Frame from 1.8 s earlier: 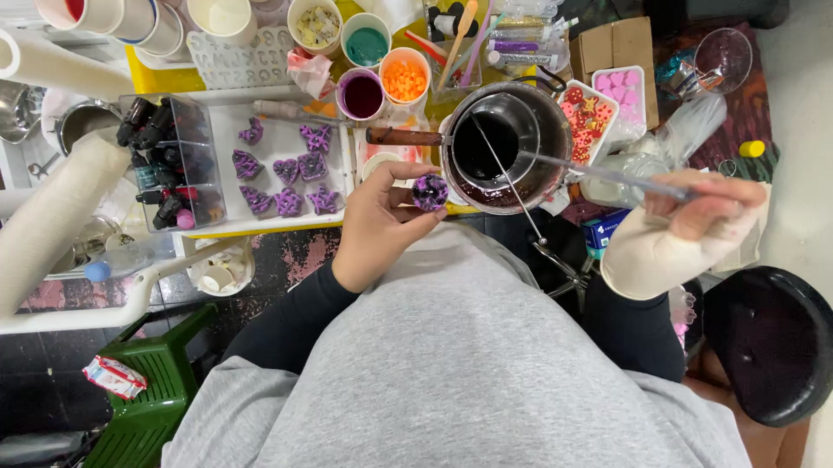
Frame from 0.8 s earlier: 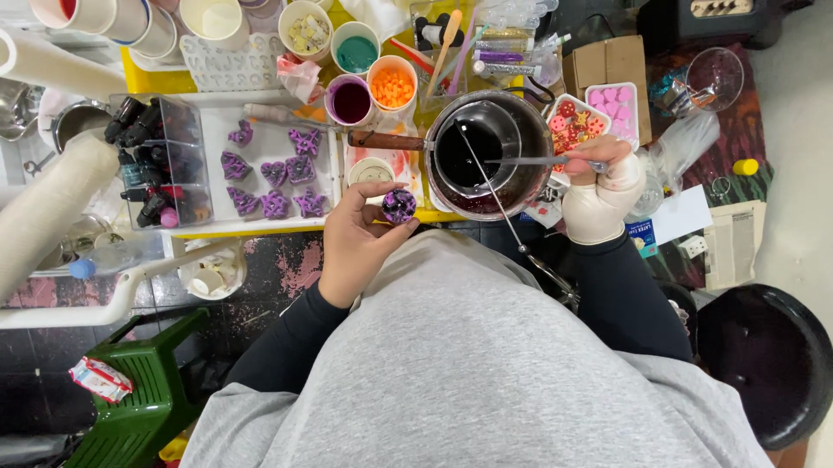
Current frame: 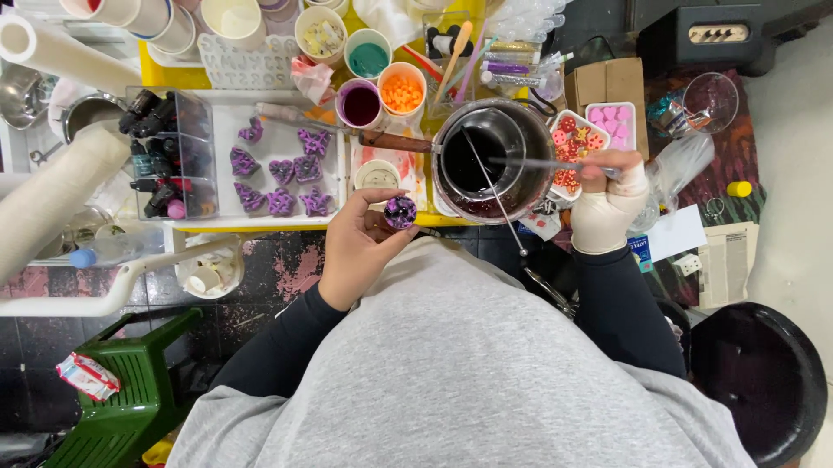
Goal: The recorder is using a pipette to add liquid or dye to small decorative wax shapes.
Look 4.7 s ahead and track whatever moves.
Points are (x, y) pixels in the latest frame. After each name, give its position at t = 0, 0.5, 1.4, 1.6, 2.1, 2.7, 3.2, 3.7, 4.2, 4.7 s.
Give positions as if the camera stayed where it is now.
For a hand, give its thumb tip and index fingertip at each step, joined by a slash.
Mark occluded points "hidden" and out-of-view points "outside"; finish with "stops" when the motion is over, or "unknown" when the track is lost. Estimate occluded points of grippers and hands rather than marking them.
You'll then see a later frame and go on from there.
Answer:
round purple and black wax shape: (400, 212) (393, 186) (389, 172) (376, 165) (350, 143) (286, 117) (316, 120) (336, 122) (341, 114) (341, 114)
dark-stained plastic pipette: (552, 165) (608, 153) (520, 56) (492, 26) hidden hidden hidden hidden hidden hidden
left hand: (414, 228)/(399, 193) (401, 214)/(388, 179) (396, 204)/(382, 171) (391, 201)/(375, 169) (380, 192)/(362, 158) (331, 155)/(308, 131) (334, 149)/(315, 128) (332, 150)/(317, 126) (329, 153)/(314, 125) (355, 163)/(344, 137)
right hand: (583, 168)/(594, 163) (654, 145)/(652, 155) (545, 86)/(552, 77) (499, 59)/(509, 39) (487, 79)/(483, 69) (522, 94)/(529, 64) (574, 155)/(580, 134) (595, 127)/(601, 120) (569, 83)/(590, 61) (559, 70)/(577, 54)

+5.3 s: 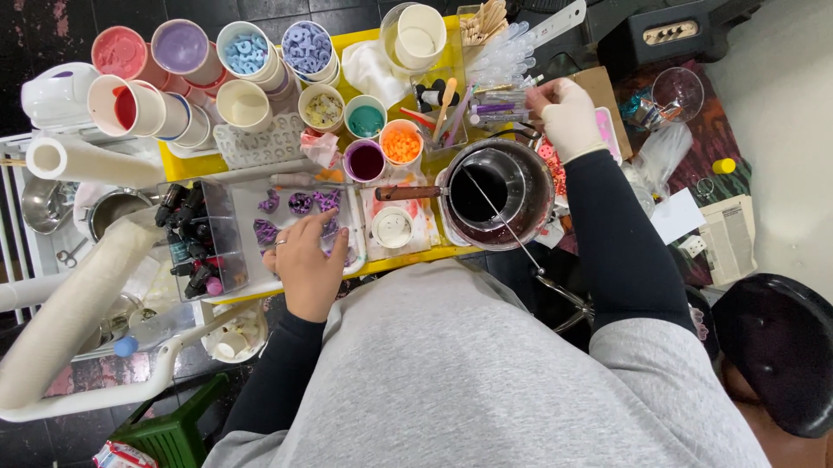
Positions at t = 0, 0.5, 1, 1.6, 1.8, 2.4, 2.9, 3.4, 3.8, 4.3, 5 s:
small clear glitter tube: (505, 107) (579, 148) (409, 245) (382, 270) (380, 282) (380, 285) (428, 277) (448, 277) (422, 273) (421, 249) (422, 229)
left hand: (346, 235)/(333, 214) (359, 226)/(350, 202) (413, 257)/(408, 236) (375, 279)/(384, 260) (382, 291)/(384, 274) (381, 291)/(383, 275) (374, 235)/(375, 222) (397, 211)/(397, 203) (415, 271)/(425, 253) (418, 255)/(433, 255) (417, 237)/(434, 235)
right hand: (528, 91)/(532, 98) (615, 135)/(624, 130) (429, 250)/(410, 227) (387, 283)/(373, 277) (382, 293)/(375, 291) (380, 298)/(368, 288) (430, 287)/(424, 274) (439, 292)/(439, 273) (419, 293)/(426, 273) (544, 170)/(546, 162) (521, 79)/(529, 64)

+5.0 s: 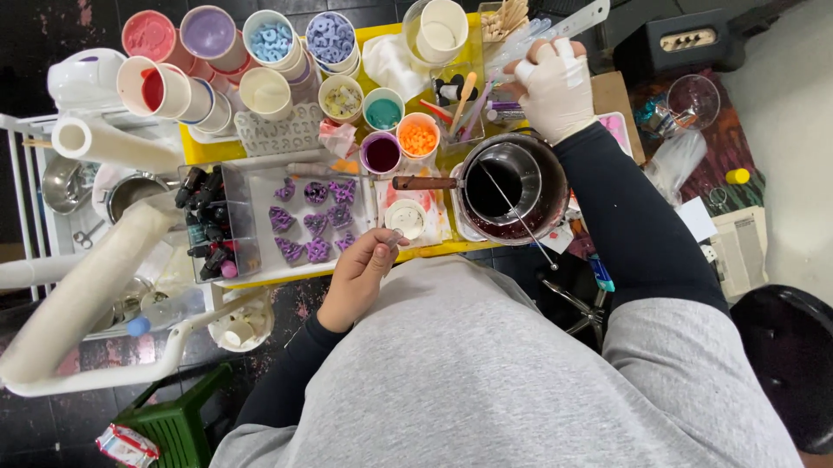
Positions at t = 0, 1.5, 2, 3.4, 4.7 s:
clear plastic pipette: hidden (520, 235) (497, 239) (449, 240) (483, 234)
left hand: (386, 247)/(406, 245) (403, 254)/(408, 235) (398, 259)/(400, 238) (407, 257)/(407, 234) (401, 249)/(405, 232)
right hand: (504, 89)/(511, 74) (574, 228)/(588, 222) (547, 236)/(566, 226) (490, 244)/(495, 233) (527, 227)/(540, 214)

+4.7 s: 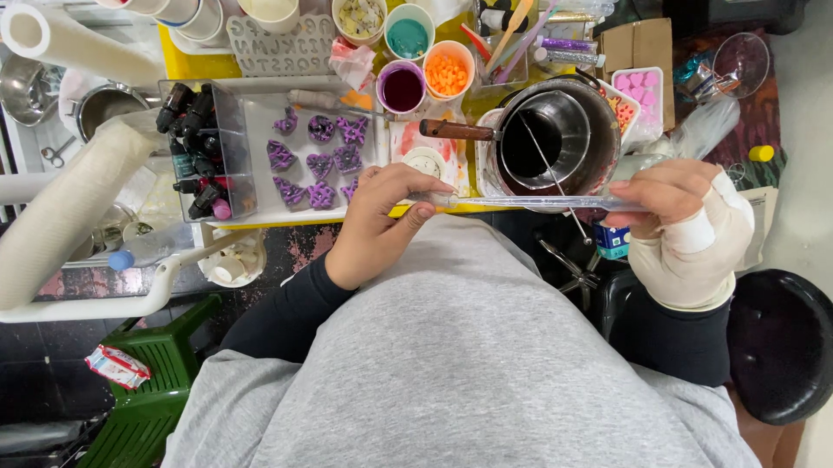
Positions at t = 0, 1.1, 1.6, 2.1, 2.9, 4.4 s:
round purple and black wax shape: (321, 127) (321, 127) (321, 127) (321, 127) (331, 131) (404, 176)
clear plastic pipette: (540, 202) (541, 174) (487, 200) (504, 186) (520, 184) (507, 181)
small clear glitter tube: (433, 199) (310, 188) hidden hidden hidden (370, 177)
left hand: (437, 210)/(444, 191) (343, 180)/(317, 179) (373, 207)/(349, 181) (384, 197)/(360, 182) (339, 148)/(321, 124) (415, 196)/(394, 157)
right hand: (593, 199)/(620, 186) (602, 171)/(600, 166) (543, 195)/(548, 191) (546, 192)/(560, 183) (556, 197)/(569, 178) (566, 189)/(551, 175)

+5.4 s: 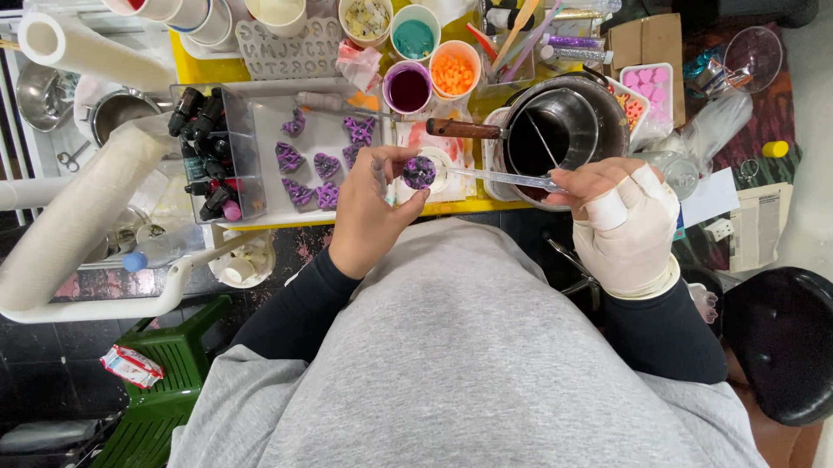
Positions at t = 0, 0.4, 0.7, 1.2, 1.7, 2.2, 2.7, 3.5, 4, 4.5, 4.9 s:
round purple and black wax shape: (419, 172) (420, 175) (429, 186) (435, 198) (439, 199) (439, 197) (437, 196) (440, 193) (434, 181) stops
clear plastic pipette: (510, 178) (514, 179) (537, 171) (511, 187) (481, 195) (464, 194) (470, 188) (517, 178) (531, 176) (522, 177) (524, 184)
small clear glitter tube: (380, 175) (381, 178) (396, 184) (422, 194) (431, 201) (433, 198) (430, 196) (420, 193) (400, 180) stops
left hand: (427, 192)/(406, 153) (426, 197)/(410, 158) (429, 205)/(410, 184) (428, 220)/(432, 187) (434, 221)/(440, 187) (437, 222)/(441, 183) (433, 220)/(439, 181) (436, 215)/(436, 180) (436, 200)/(404, 188) (436, 206)/(410, 186) (434, 206)/(412, 187)
right hand: (567, 189)/(558, 178) (565, 180)/(561, 182) (601, 163)/(603, 162) (563, 179)/(578, 178) (518, 188)/(526, 184) (497, 194)/(490, 181) (499, 196)/(498, 170) (560, 175)/(566, 160) (585, 177)/(598, 166) (565, 178)/(576, 177) (563, 176)/(569, 173)

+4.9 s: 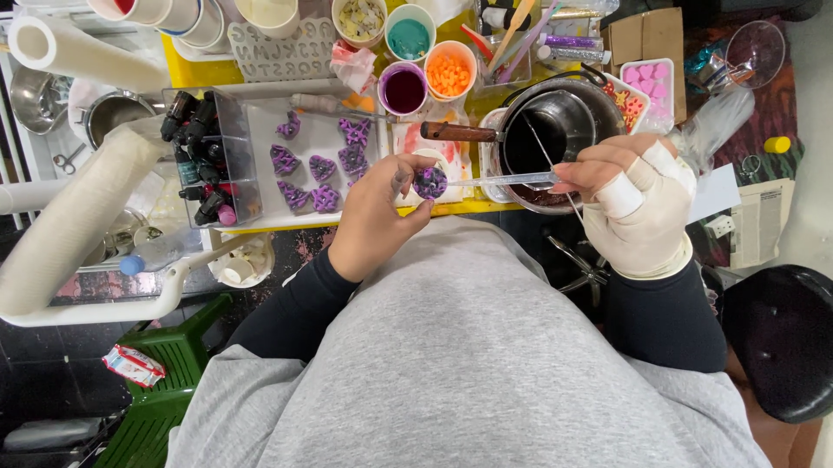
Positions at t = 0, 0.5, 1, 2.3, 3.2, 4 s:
left hand: (430, 203)/(406, 184) (431, 202)/(408, 183) (428, 201)/(405, 184) (435, 200)/(401, 186) (446, 200)/(418, 169) (440, 195)/(408, 170)
right hand: (558, 172)/(563, 168) (556, 178)/(552, 173) (559, 179)/(555, 171) (551, 180)/(560, 175) (554, 180)/(564, 180) (554, 181)/(568, 186)

